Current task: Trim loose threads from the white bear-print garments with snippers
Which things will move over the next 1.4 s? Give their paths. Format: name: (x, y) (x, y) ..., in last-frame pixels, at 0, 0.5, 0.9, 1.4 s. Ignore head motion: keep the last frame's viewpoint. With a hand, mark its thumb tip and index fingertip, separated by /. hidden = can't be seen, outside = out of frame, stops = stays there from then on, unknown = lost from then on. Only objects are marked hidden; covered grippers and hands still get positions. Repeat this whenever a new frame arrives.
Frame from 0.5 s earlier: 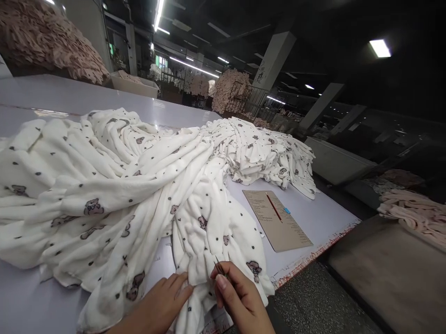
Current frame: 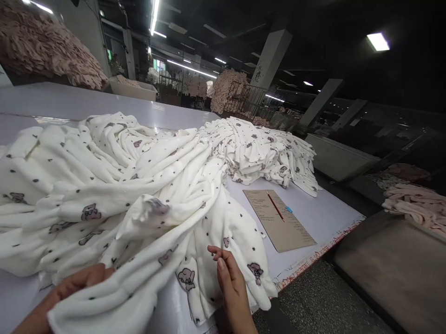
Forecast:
green thread snippers: (220, 257) (254, 256) (239, 275) (219, 286)
right hand: (216, 259)/(211, 256) (242, 246)/(244, 249) (225, 262)/(224, 258) (203, 274)/(199, 270)

